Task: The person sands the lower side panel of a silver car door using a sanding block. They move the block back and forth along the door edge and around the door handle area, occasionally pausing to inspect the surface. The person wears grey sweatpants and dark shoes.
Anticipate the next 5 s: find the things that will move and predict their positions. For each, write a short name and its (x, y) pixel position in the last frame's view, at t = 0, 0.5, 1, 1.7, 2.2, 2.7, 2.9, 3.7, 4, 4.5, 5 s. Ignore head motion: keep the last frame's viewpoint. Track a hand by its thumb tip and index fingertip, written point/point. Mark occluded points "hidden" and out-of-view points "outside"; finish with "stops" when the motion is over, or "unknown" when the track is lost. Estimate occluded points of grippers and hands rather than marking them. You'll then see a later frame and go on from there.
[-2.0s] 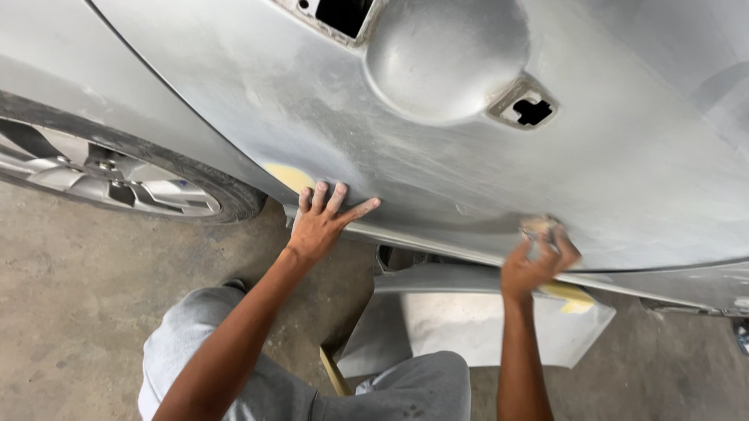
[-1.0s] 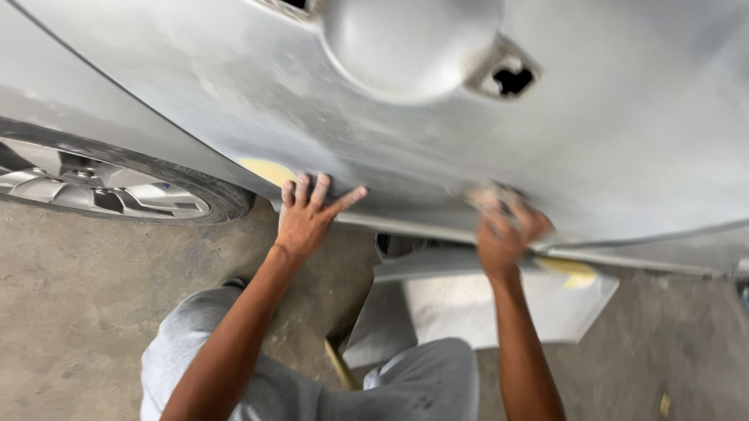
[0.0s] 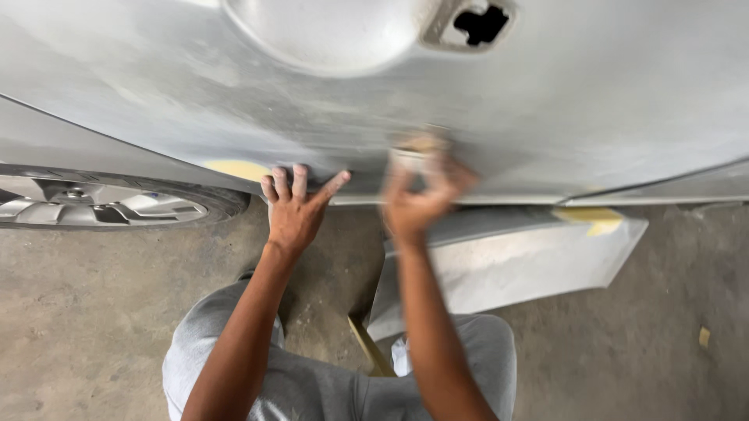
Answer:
sandpaper-wrapped sanding block: (419, 154) (283, 152) (311, 141) (474, 150) (409, 126) (359, 102) (566, 142) (476, 128) (564, 141) (464, 119) (467, 106)
left hand: (315, 197)/(344, 176) (296, 191)/(322, 168) (334, 204)/(334, 171) (316, 206)/(353, 181) (326, 195)/(341, 169) (316, 166)/(289, 157) (312, 167)/(281, 159) (305, 180)/(273, 156) (287, 186)/(260, 160) (294, 190)/(260, 159) (292, 189)/(267, 164)
right hand: (417, 165)/(451, 160) (332, 169)/(353, 162) (341, 167)/(365, 155) (457, 160)/(496, 149) (411, 148)/(433, 134) (385, 136)/(402, 123) (543, 134)/(583, 127) (440, 142)/(499, 133) (534, 144)/(576, 133) (451, 140)/(477, 127) (467, 135)/(496, 119)

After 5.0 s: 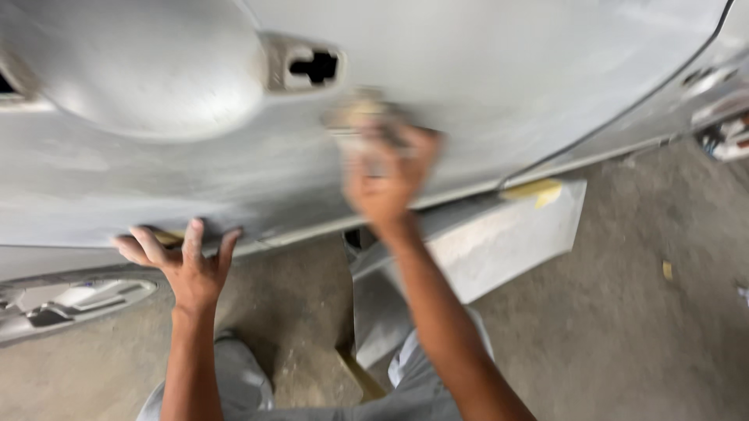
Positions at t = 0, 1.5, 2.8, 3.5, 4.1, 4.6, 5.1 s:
sandpaper-wrapped sanding block: (364, 126) (427, 34) (382, 20) (590, 1) (614, 1) (567, 8) (456, 6)
left hand: (236, 239)/(200, 222) (243, 236)/(213, 216) (239, 235)/(208, 213) (242, 234)/(218, 213) (241, 233)/(217, 212) (236, 236)/(212, 212) (233, 237)/(203, 213)
right hand: (373, 151)/(391, 132) (426, 71)/(456, 39) (404, 75)/(423, 41) (563, 24)/outside (591, 12)/outside (550, 29)/(560, 3) (489, 38)/(489, 16)

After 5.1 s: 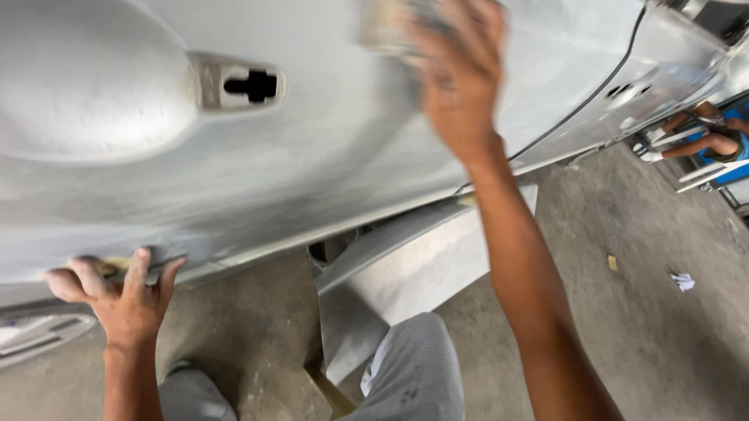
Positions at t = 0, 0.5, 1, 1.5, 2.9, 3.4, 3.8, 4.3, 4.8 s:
sandpaper-wrapped sanding block: (404, 26) (375, 36) (380, 41) (391, 20) (484, 33) (429, 18) outside outside outside
left hand: (185, 260)/(148, 238) (181, 264)/(149, 237) (184, 258)/(155, 236) (188, 257)/(163, 231) (205, 246)/(191, 229) (199, 250)/(186, 234) (200, 250)/(186, 233) (200, 246)/(191, 230) (204, 243)/(198, 227)
right hand: (437, 56)/(435, 36) (432, 76)/(427, 54) (418, 86)/(425, 59) (422, 63)/(438, 28) (460, 33)/outside (430, 37)/(423, 11) (309, 0)/outside outside outside

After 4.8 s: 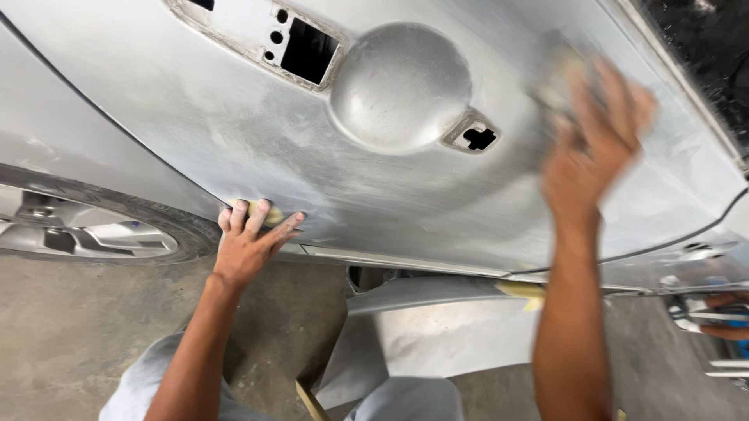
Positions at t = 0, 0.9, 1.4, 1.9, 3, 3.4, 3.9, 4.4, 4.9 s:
sandpaper-wrapped sanding block: (568, 89) (547, 86) (464, 37) hidden (399, 68) (578, 181) (610, 188) (646, 181) (632, 197)
right hand: (557, 115)/(568, 84) (549, 124)/(547, 93) (527, 101)/(514, 75) (454, 71)/(434, 52) (460, 113)/(452, 102) (556, 178)/(574, 161) (585, 180)/(595, 163) (617, 168)/(660, 143) (611, 173)/(657, 166)

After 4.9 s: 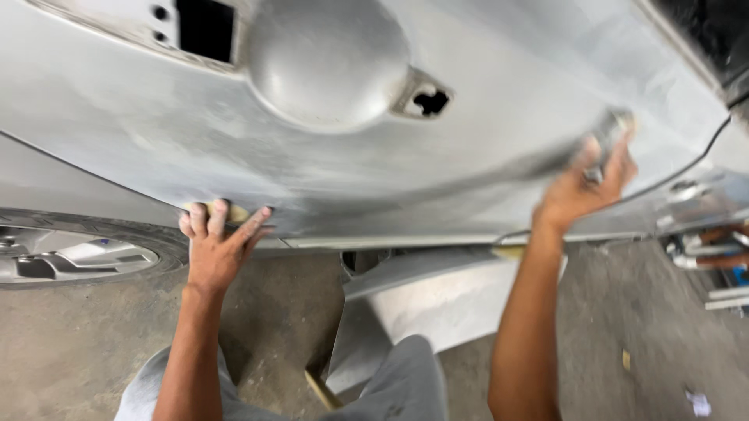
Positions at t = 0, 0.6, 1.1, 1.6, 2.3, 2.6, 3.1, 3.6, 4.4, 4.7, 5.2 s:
sandpaper-wrapped sanding block: (609, 140) (604, 136) (599, 121) (555, 100) (620, 148) (424, 45) (433, 23) (492, 31) (531, 69) (494, 20) (521, 76)
left hand: (264, 229)/(267, 211) (266, 226)/(268, 207) (267, 229)/(267, 210) (258, 232)/(259, 212) (266, 228)/(267, 209) (266, 227)/(265, 210) (269, 228)/(270, 208) (270, 225)/(274, 208) (277, 225)/(280, 207) stops
right hand: (585, 118)/(632, 104) (580, 125)/(621, 104) (583, 118)/(611, 96) (530, 115)/(550, 99) (601, 132)/(637, 120) (440, 100)/(441, 77) (464, 80)/(453, 61) (496, 78)/(497, 49) (513, 99)/(519, 70) (495, 66)/(490, 39) (503, 93)/(506, 68)

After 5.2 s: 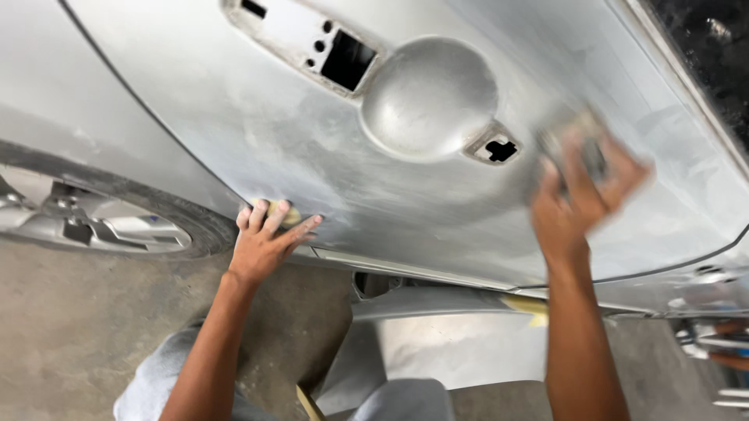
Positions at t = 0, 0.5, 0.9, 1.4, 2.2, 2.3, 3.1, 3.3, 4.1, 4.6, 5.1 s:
sandpaper-wrapped sanding block: (575, 145) (640, 215) (636, 214) (582, 192) (524, 195) (422, 128) (526, 217) (503, 196) (472, 114) (480, 81) (478, 76)
left hand: (310, 234)/(319, 219) (303, 233)/(314, 219) (302, 235)/(309, 220) (297, 237)/(304, 220) (305, 237)/(314, 222) (305, 237)/(312, 221) (309, 240)/(318, 222) (306, 235)/(318, 222) (301, 234)/(310, 220) stops
right hand: (554, 156)/(563, 136) (616, 192)/(654, 183) (611, 202)/(645, 196) (549, 200)/(577, 185) (515, 196)/(504, 190) (444, 169)/(436, 165) (521, 211)/(504, 206) (499, 191)/(485, 190) (499, 147)/(482, 142) (499, 128)/(496, 115) (489, 137)/(494, 117)

